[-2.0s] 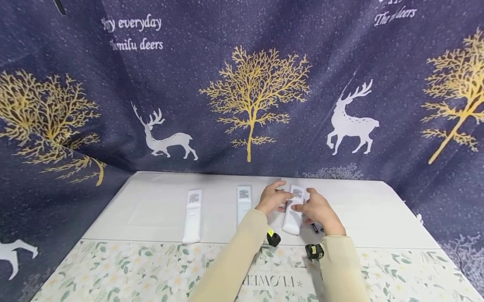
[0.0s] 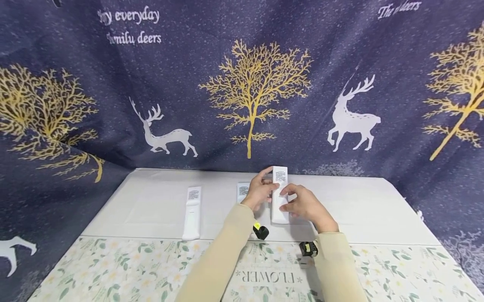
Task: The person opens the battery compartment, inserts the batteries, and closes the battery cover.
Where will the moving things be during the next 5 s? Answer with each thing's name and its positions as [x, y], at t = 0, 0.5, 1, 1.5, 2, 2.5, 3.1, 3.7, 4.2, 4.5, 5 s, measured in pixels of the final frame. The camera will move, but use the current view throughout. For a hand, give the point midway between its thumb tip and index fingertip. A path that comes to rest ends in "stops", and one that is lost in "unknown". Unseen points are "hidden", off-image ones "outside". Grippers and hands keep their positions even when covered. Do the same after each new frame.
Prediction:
white remote control: [281, 195] [273, 194] [268, 188] stops
white battery cover: [281, 206] [273, 206] [269, 200] [269, 198] [285, 192] [287, 201] [289, 208] [288, 212] stops
left hand: [276, 176] [268, 175] [262, 169] stops
right hand: [280, 204] [274, 205] [272, 197] [273, 194] [286, 187] [289, 196] [291, 201] stops

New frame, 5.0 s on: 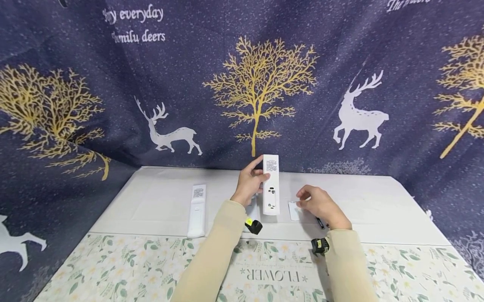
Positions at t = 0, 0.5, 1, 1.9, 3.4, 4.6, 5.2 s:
white remote control: [271, 185] [272, 186] [276, 186] [275, 187] [277, 188] [281, 190] [281, 191]
blue battery: [320, 223] [320, 223] [320, 223] [318, 222] [302, 200] [281, 204] [282, 204]
left hand: [265, 165] [266, 165] [270, 166] [270, 167] [271, 167] [276, 170] [277, 170]
right hand: [298, 202] [304, 199] [313, 209] [315, 218] [300, 202] [285, 198] [281, 202]

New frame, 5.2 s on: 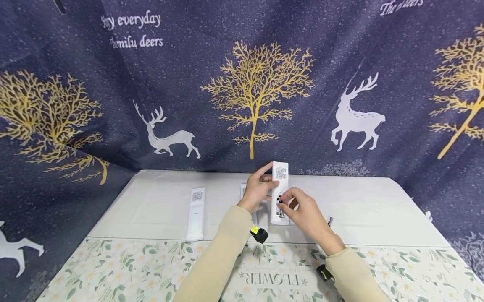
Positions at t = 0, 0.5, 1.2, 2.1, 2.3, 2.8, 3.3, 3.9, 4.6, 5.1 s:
right hand: [280, 204] [282, 199] [282, 196] [290, 183] [290, 183] [291, 184] [291, 184] [290, 186] [299, 188] [310, 199]

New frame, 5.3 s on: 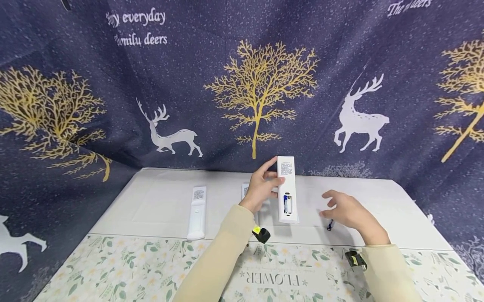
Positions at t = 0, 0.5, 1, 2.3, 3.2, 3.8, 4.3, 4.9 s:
blue battery: [330, 225] [330, 225] hidden [328, 219] [310, 204] [298, 205] [291, 205] [290, 206]
right hand: [322, 205] [333, 218] unknown

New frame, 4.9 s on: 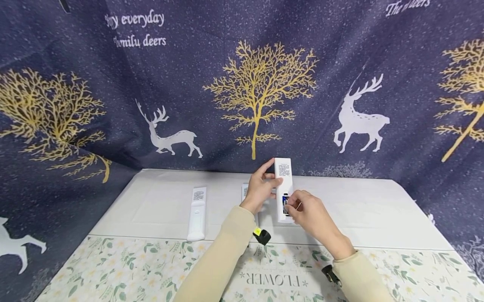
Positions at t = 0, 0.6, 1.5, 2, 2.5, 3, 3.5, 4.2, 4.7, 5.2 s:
right hand: [288, 208] [288, 209] [283, 212] [286, 211] [293, 192] [295, 190] [293, 190] [295, 189] [296, 192] [293, 207]

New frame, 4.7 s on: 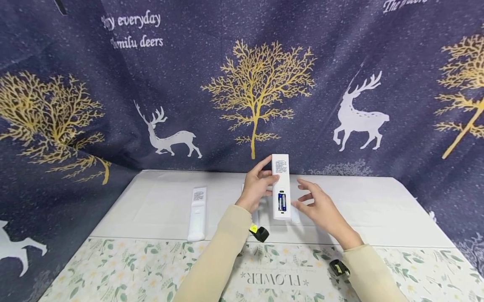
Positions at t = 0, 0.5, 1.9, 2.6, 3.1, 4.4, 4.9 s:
white battery cover: hidden [293, 215] [295, 216] [296, 208] [298, 197] [286, 204] [288, 205]
right hand: [296, 191] [293, 206] [296, 217] [299, 205] [301, 196] [286, 200] [292, 186]

